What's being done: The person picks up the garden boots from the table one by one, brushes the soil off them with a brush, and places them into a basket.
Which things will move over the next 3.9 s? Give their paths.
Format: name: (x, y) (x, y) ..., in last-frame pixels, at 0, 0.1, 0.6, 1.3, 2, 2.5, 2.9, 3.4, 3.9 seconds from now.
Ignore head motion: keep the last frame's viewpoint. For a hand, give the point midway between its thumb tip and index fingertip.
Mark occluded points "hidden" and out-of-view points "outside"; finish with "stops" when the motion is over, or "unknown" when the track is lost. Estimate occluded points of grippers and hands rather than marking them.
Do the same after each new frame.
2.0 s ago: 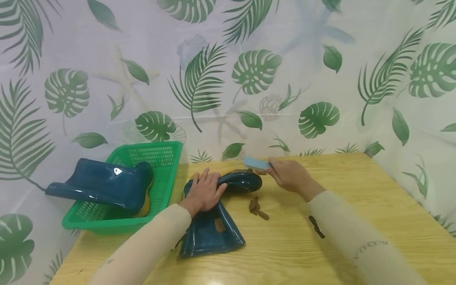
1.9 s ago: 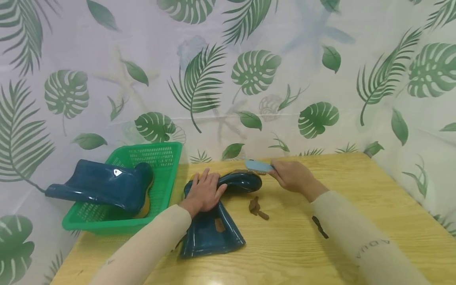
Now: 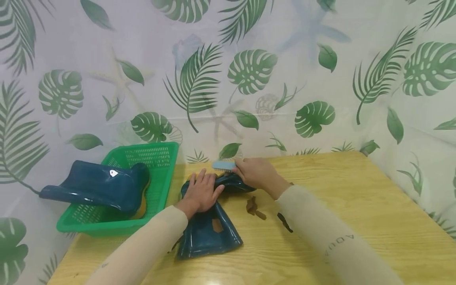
light blue brush: (227, 165) (231, 160) (235, 159) (237, 166) (224, 205) (221, 207) (222, 215) (223, 218) (226, 211)
right hand: (244, 166) (247, 165) (251, 164) (254, 172) (243, 204) (241, 206) (242, 210) (243, 212) (246, 209)

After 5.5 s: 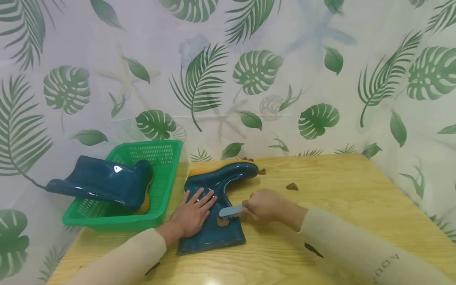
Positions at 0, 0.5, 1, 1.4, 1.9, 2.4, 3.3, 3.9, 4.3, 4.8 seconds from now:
light blue brush: hidden (225, 210) (223, 208) (223, 211) (231, 222) (224, 218) (221, 210) (244, 199) (240, 202) (240, 196)

